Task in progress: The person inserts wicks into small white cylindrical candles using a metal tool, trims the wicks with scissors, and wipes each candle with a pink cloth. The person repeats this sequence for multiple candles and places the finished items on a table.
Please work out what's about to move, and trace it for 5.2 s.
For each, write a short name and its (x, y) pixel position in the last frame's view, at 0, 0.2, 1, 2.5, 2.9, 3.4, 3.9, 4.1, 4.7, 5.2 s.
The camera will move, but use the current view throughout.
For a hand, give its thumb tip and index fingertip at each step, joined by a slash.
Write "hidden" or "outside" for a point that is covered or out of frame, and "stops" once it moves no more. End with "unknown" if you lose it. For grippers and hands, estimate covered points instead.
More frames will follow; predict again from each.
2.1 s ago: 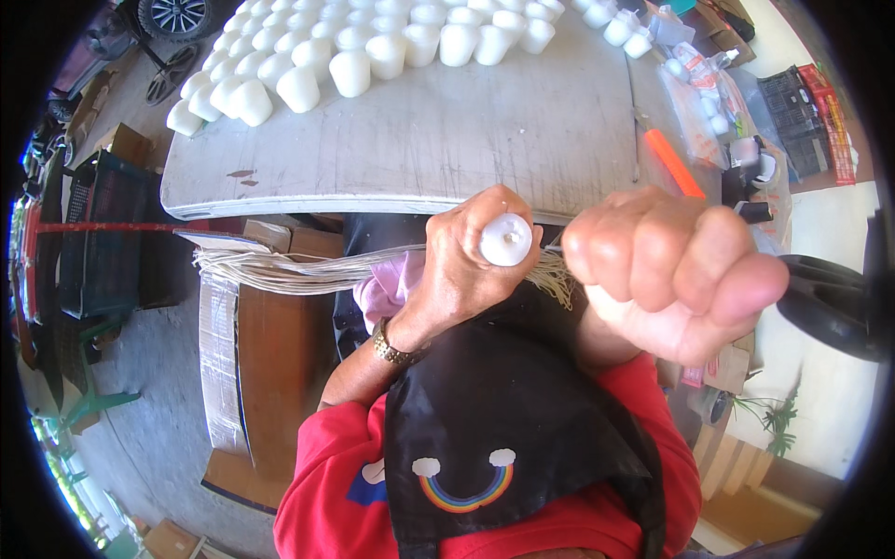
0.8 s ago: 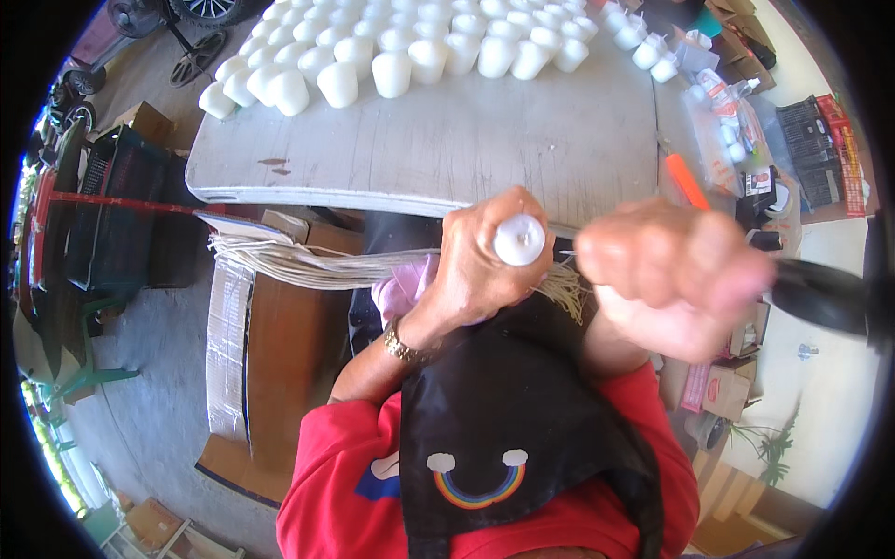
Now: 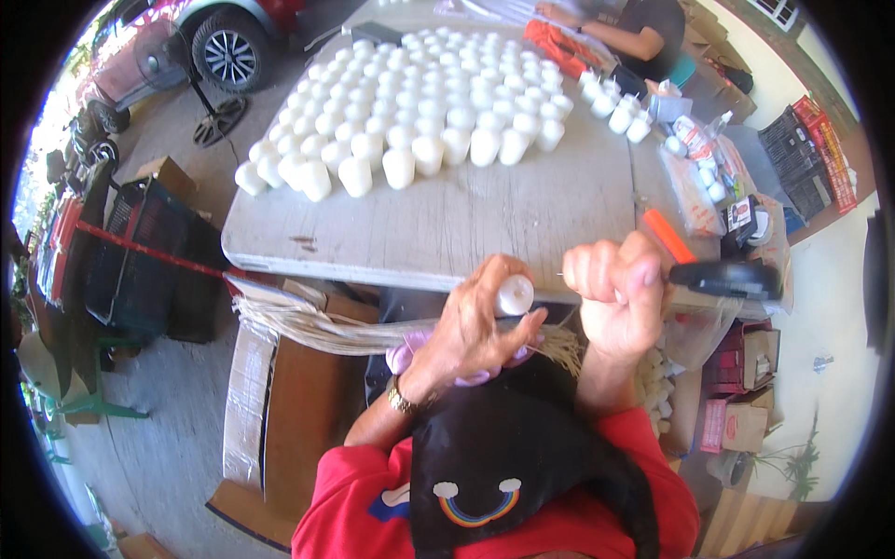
white candle with wick: (515, 293) (508, 302) (445, 347) (484, 338) (467, 350) (434, 314) (445, 318) (444, 318) (417, 320) (244, 381)
black-handled scissors: (716, 278) (650, 304) (526, 376) (569, 269) (563, 264) (532, 357) (513, 336) (508, 333) (515, 340) (614, 248)
long wick string: (558, 273) (524, 317) hidden (513, 298) (509, 291) (517, 279) (527, 285) (525, 284) (498, 284) (383, 363)
left hand: (531, 313)/(521, 283) (520, 322)/(519, 277) (421, 304)/(461, 311) (513, 345)/(508, 309) (470, 320)/(499, 323) (427, 269)/(486, 261) (435, 275)/(499, 277) (437, 274)/(498, 274) (399, 277)/(458, 275) (243, 359)/(252, 366)
right hand: (635, 263)/(616, 296) (594, 255)/(586, 242) (462, 343)/(451, 312) (575, 302)/(548, 260) (547, 295)/(554, 250) (537, 411)/(529, 353) (524, 402)/(516, 345) (515, 398)/(510, 345) (519, 401)/(519, 341) (626, 268)/(631, 232)

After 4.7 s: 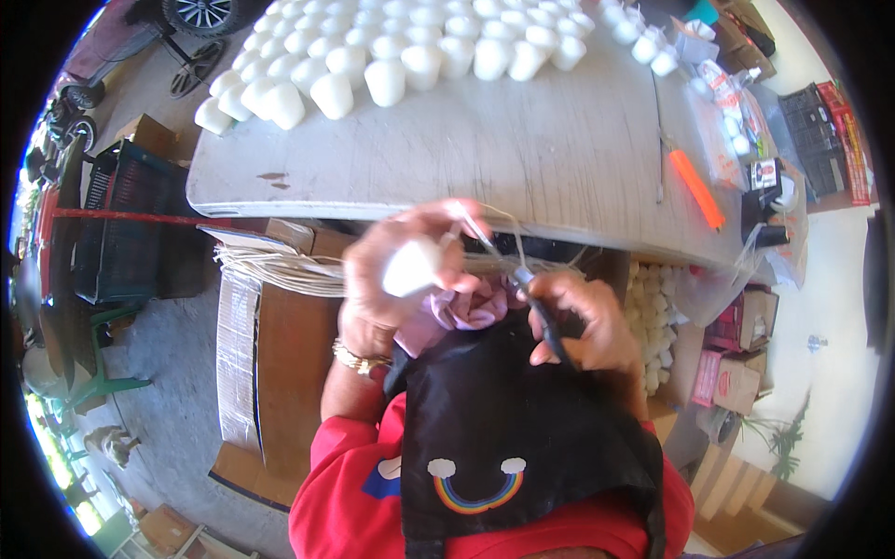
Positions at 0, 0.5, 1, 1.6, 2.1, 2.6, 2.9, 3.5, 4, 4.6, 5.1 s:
white candle with wick: (411, 267) (226, 343) (306, 311) (503, 238) (670, 91) (679, 79) stops
black-handled scissors: (531, 293) (641, 186) (609, 145) (662, 183) stops
pink cloth: (454, 310) (454, 310) (454, 310) (454, 310) (454, 310) (454, 310) (454, 310) (454, 310) (454, 310) (454, 310) (474, 305)
long wick string: (509, 221) (373, 312) (317, 319) stops
orange-handled tool: (696, 189) (696, 189) (696, 189) (696, 189) (696, 189) (696, 189) (717, 215) (711, 190) stops
left hand: (388, 214)/(460, 209) (223, 318)/(235, 323) (210, 271)/(210, 260) (472, 130)/(523, 116) (473, 168)/(460, 108) (468, 169)/(469, 113) (464, 168)/(470, 117) (533, 184)/(548, 162) (521, 170)/(533, 149) (412, 219)/(435, 202) (476, 290)/(483, 261)
right hand: (528, 355)/(530, 287) (649, 211)/(657, 172) (617, 172)/(615, 142) (493, 258)/(484, 202) (663, 88)/(669, 74) (657, 152)/(651, 139) (695, 171)/(697, 159) (650, 175)/(655, 156) (738, 284)/(744, 277) (601, 351)/(603, 350) (607, 350)/(606, 352)

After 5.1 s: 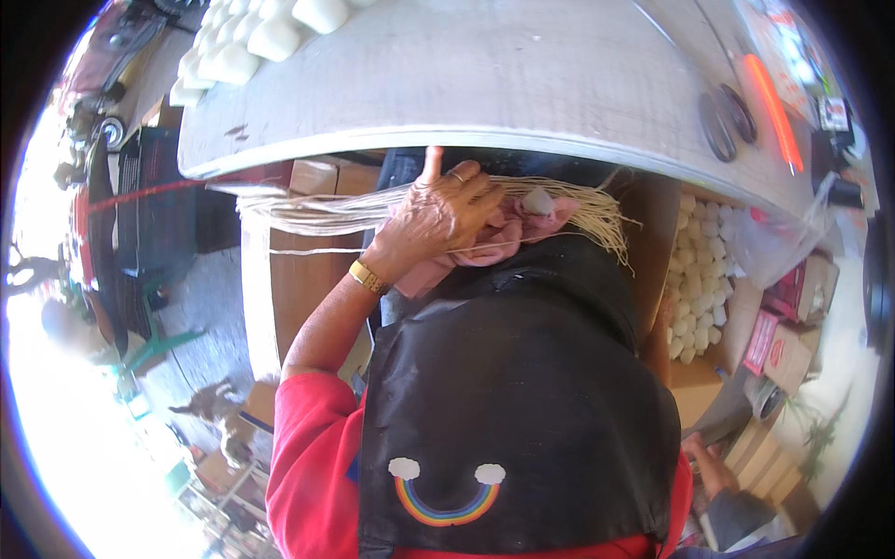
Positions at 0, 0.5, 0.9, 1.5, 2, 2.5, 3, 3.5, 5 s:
pink cloth: (482, 238) (444, 226) (421, 245) (356, 210) (470, 205) (177, 221) (283, 196) (387, 202) (396, 192)
white candle: hidden hidden hidden (729, 258) (565, 161) (295, 187) (105, 218) hidden (446, 238)
left hand: (489, 220)/(496, 186) (402, 211)/(405, 197) (345, 197)/(387, 199) (377, 222)/(408, 180) (471, 232)/(476, 188) (424, 103)/outside (153, 157)/(135, 143) (450, 180)/(431, 119) (497, 238)/(479, 175)
right hand: (659, 294)/(659, 296) (671, 291)/(670, 292) (711, 292)/(707, 284) (749, 263)/(735, 231) (558, 213)/(626, 136) (440, 329)/(460, 115) (549, 234)/(521, 169) (399, 243)/(398, 198) (412, 185)/(415, 111)

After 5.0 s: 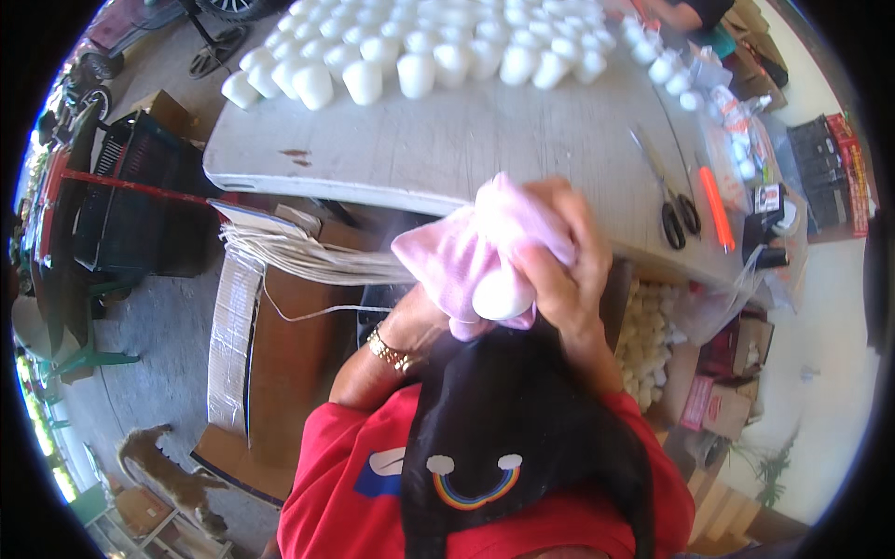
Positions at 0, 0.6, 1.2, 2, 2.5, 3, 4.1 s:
pink cloth: (475, 252) (453, 233) (457, 233) (421, 228) (432, 229) (387, 252) (385, 240)
white candle: (502, 292) (495, 271) (489, 251) (442, 223) (414, 207) (418, 239) (626, 83)
left hand: (523, 298)/(524, 250) (500, 238)/(487, 207) (514, 238)/(500, 201) (471, 226)/(461, 195) (446, 195)/(428, 176) (456, 230)/(437, 192) (496, 301)/(512, 284)
right hand: (505, 248)/(508, 196) (454, 254)/(480, 210) (521, 193)/(533, 162) (444, 224)/(466, 179) (455, 204)/(482, 181) (427, 265)/(411, 210) (623, 75)/(634, 61)

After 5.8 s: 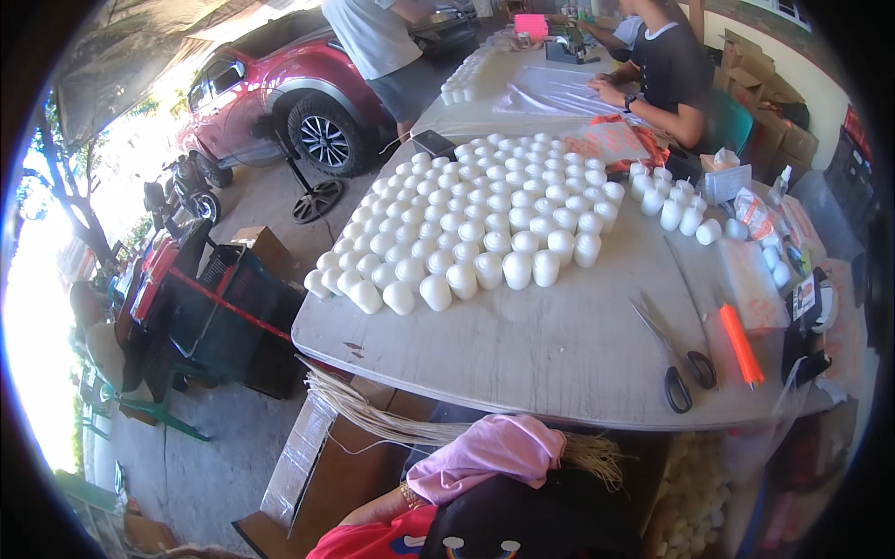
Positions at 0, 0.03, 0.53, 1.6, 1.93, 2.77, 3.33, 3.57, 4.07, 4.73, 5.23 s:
pink cloth: (487, 456) (487, 455) (499, 441) (467, 445) (468, 436) (462, 420) (376, 391) (436, 404) stops
white candle: hidden hidden hidden (648, 483) (544, 395) (538, 380) (351, 325) (425, 349) (446, 364) (476, 385) (483, 392)
left hand: (539, 475)/(544, 469) (539, 473)/(545, 468) (551, 455)/(554, 453) (524, 458)/(528, 437) (536, 461)/(536, 442) (518, 417)/(511, 398) (442, 386)/(424, 354) (462, 375)/(445, 345) (499, 400)/(466, 366) (503, 402)/(487, 372) (509, 405)/(499, 385)
right hand: (666, 507)/(677, 504) (666, 508)/(677, 505) (671, 520)/(684, 521) (648, 491)/(649, 469) (526, 421)/(537, 410) (505, 407)/(521, 403) (486, 464)/(479, 434) (593, 433)/(589, 369) (451, 402)/(472, 380) (434, 430)/(411, 421) (456, 412)/(435, 393)

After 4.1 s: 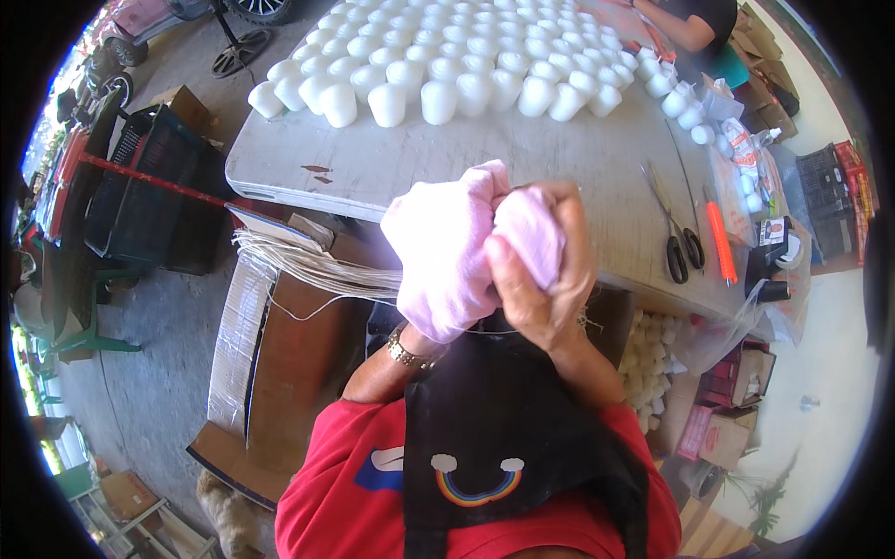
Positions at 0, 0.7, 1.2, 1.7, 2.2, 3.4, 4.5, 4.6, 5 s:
pink cloth: (461, 252) (451, 249) (453, 251) (454, 255) (425, 247) (433, 295) (490, 280) (493, 282) (493, 289)
white candle: (433, 200) (474, 227) (481, 236) (488, 244) (439, 215) (481, 16) stops
white candle: hidden hidden hidden hidden hidden hidden hidden (668, 407) (698, 329)
left hand: (526, 242)/(496, 194) (528, 245)/(502, 209) (544, 248)/(529, 223) (542, 255)/(516, 214) (480, 204)/(464, 190) (494, 305)/(515, 294) (554, 322)/(552, 300) (554, 326)/(552, 297) (542, 328)/(540, 273)
right hand: (489, 238)/(519, 209) (449, 280)/(429, 267) (476, 256)/(465, 226) (495, 249)/(504, 214) (479, 326)/(486, 268) (734, 288)/(737, 273) (643, 394)/(642, 385) (671, 410)/(673, 397) (703, 333)/(708, 318)

